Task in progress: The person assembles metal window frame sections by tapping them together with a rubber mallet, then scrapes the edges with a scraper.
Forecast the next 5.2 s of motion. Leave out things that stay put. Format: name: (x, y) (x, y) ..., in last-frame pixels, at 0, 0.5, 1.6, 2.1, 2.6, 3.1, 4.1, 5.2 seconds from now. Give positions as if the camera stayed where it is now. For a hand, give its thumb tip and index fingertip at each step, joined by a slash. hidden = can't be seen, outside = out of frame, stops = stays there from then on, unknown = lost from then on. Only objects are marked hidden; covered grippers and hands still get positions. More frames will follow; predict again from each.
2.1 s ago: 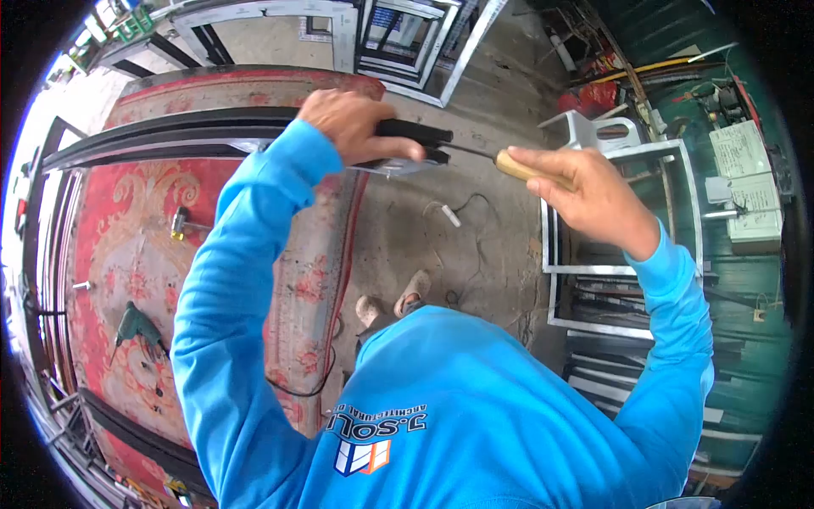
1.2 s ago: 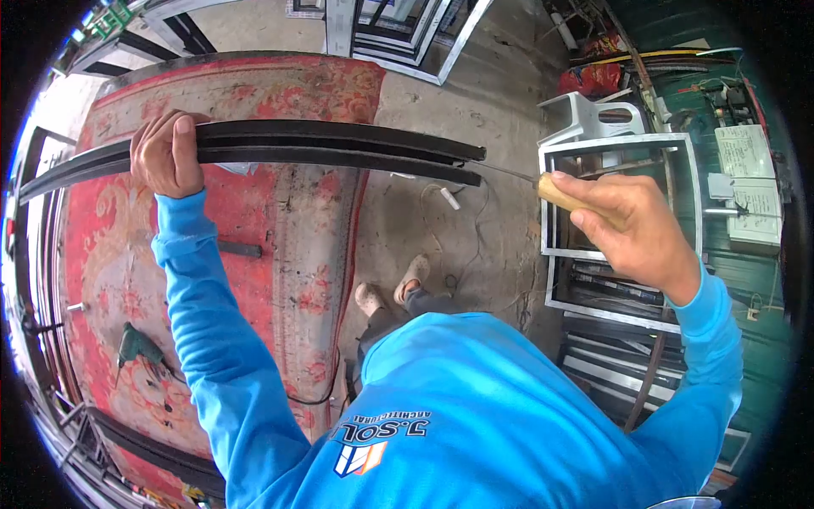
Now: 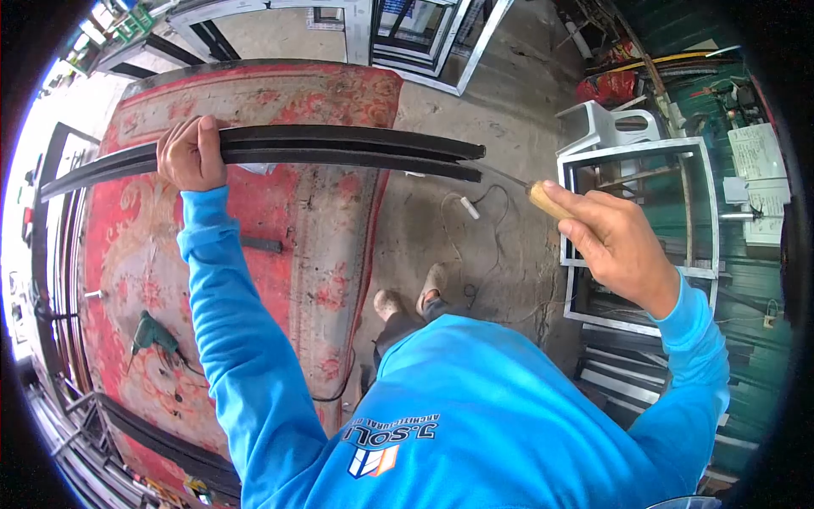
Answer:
black window frame with white protective film: (267, 144) (283, 143) (290, 201) (288, 191) (290, 170) (278, 167) (262, 174) (259, 153)
wooden-handled scraper: (538, 192) (535, 161) (537, 221) (535, 217) (536, 221) (536, 216) (566, 229) (532, 178)
left hand: (207, 116)/(218, 123) (216, 111)/(223, 118) (200, 185)/(220, 177) (195, 172)/(217, 166) (195, 158)/(219, 152) (198, 147)/(218, 149) (202, 150)/(215, 155) (213, 112)/(220, 133)
right hand: (569, 229)/(550, 187) (577, 187)/(543, 150) (577, 246)/(548, 214) (573, 241)/(542, 214) (571, 259)/(548, 214) (572, 255)/(547, 212) (545, 269)/(534, 237) (529, 213)/(519, 201)

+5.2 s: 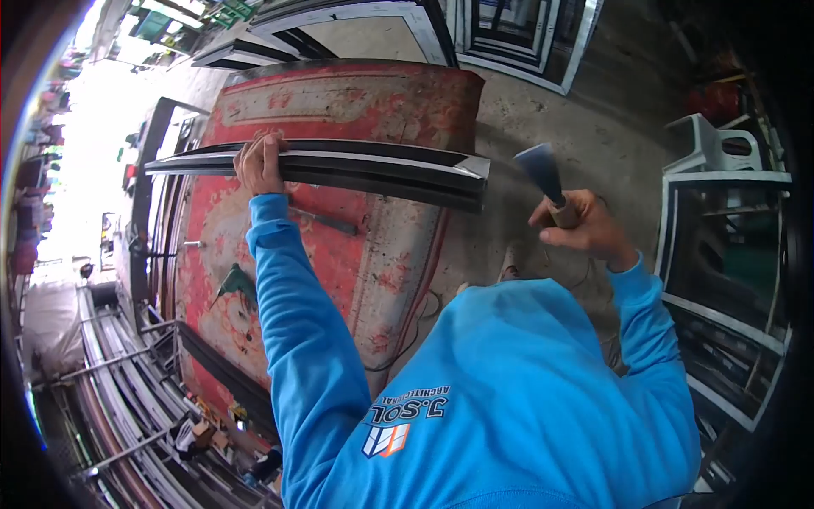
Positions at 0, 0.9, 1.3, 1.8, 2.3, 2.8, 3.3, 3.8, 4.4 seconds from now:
black window frame with white protective film: (312, 163) (325, 168) (331, 146) (352, 139) (334, 190) (326, 204) (309, 268) (293, 256) (285, 257)
wooden-handled scraper: (557, 201) (580, 183) (579, 186) (567, 187) (505, 163) (503, 149) (482, 148) (474, 157) (401, 151)
left hand: (268, 137)/(282, 146) (271, 113)/(260, 114) (263, 98)/(257, 99) (275, 79)/(277, 73) (265, 88)/(271, 81) (264, 146)/(258, 126) (299, 256)/(270, 258) (316, 251)/(288, 255) (323, 280)/(314, 269)
right hand: (547, 240)/(539, 225) (576, 207)/(569, 197) (576, 208)/(572, 202) (564, 204)/(563, 202) (499, 171)/(494, 163) (496, 152)/(487, 156) (479, 170)/(480, 163) (471, 177)/(477, 171) (403, 168)/(407, 161)

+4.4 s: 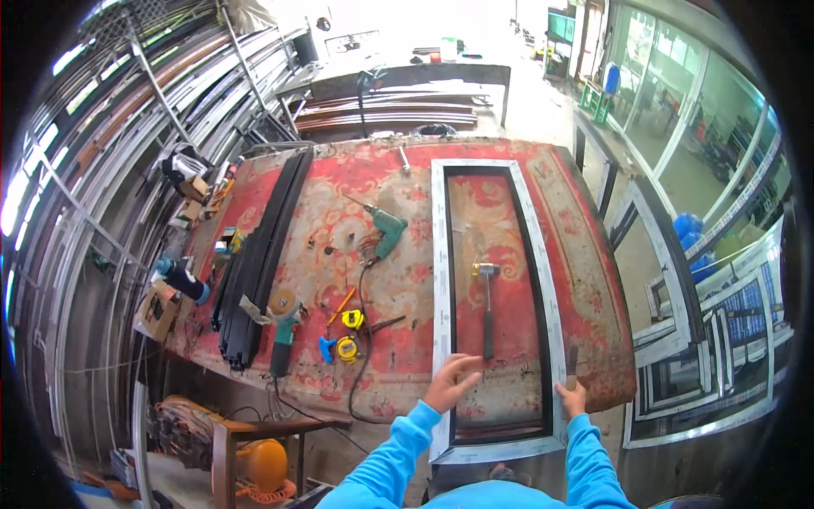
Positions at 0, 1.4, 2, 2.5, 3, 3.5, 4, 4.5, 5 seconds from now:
black window frame with white protective film: (444, 293) (550, 427) stops
wooden-handled scraper: (571, 375) (535, 424) outside outside (552, 491) (558, 469) (554, 459) (547, 456) (547, 453)
rubber mallet: (488, 305) (488, 305) (490, 308) (515, 325) (595, 446) (600, 454) (594, 458) (593, 456) (589, 444)
left hand: (474, 378)/(476, 361) outside/(540, 487) outside outside (563, 496)/(566, 484) (567, 469)/(564, 458) (560, 461)/(563, 446) (551, 457)/(553, 445) (554, 453)/(552, 443)
right hand: (558, 383)/(563, 382) (527, 444)/(530, 437) (473, 357)/(485, 344) (511, 333)/(512, 338) (606, 465)/(606, 464) (607, 468)/(607, 468) (602, 472)/(600, 471) (602, 465)/(600, 468) (595, 458)/(593, 461)

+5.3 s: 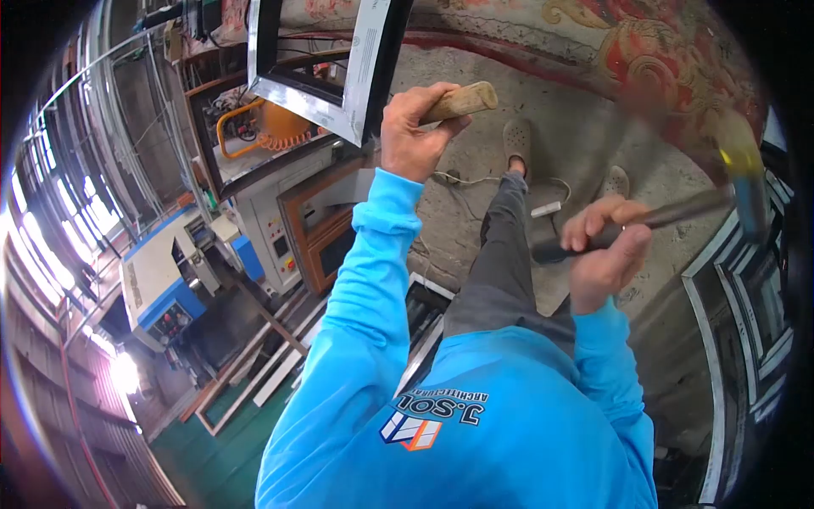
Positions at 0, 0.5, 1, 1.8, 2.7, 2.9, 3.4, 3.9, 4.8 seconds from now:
wooden-handled scraper: (432, 109) (438, 189) (433, 180) (430, 174) (400, 188) (393, 191) (398, 181) (391, 183) (413, 173)
rubber mallet: (674, 214) (582, 200) (591, 198) (585, 189) (583, 191) (583, 188) (579, 187) (559, 181) (560, 183)
left hand: (466, 123)/(455, 92) (446, 201)/(465, 177) (441, 197)/(455, 170) (430, 185)/(455, 167) (399, 197)/(416, 185) (389, 201)/(404, 187) (402, 187)/(420, 177) (392, 189)/(407, 184) (422, 188)/(437, 167)
right hand: (617, 210)/(593, 215) (575, 233)/(569, 252) (565, 239)/(566, 256) (565, 238)/(566, 255) (563, 239)/(563, 260) (561, 237)/(562, 258) (559, 237)/(558, 257) (549, 234)/(548, 254) (549, 237)/(549, 254)

